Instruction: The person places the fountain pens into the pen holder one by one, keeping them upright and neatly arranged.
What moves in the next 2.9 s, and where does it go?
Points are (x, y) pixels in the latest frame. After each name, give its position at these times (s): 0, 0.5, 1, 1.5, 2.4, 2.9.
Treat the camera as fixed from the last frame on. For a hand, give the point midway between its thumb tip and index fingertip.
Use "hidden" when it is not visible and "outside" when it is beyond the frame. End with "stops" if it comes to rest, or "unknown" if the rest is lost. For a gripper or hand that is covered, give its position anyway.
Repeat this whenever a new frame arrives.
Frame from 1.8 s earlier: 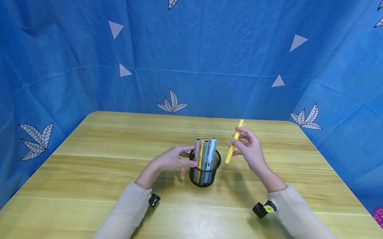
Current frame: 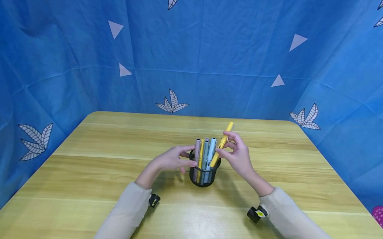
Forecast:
yellow fountain pen: (221, 144) (219, 147) (217, 150) (216, 152) (214, 155) (210, 162)
right hand: (220, 142) (218, 145) (216, 147) (219, 140) (217, 142) (213, 147)

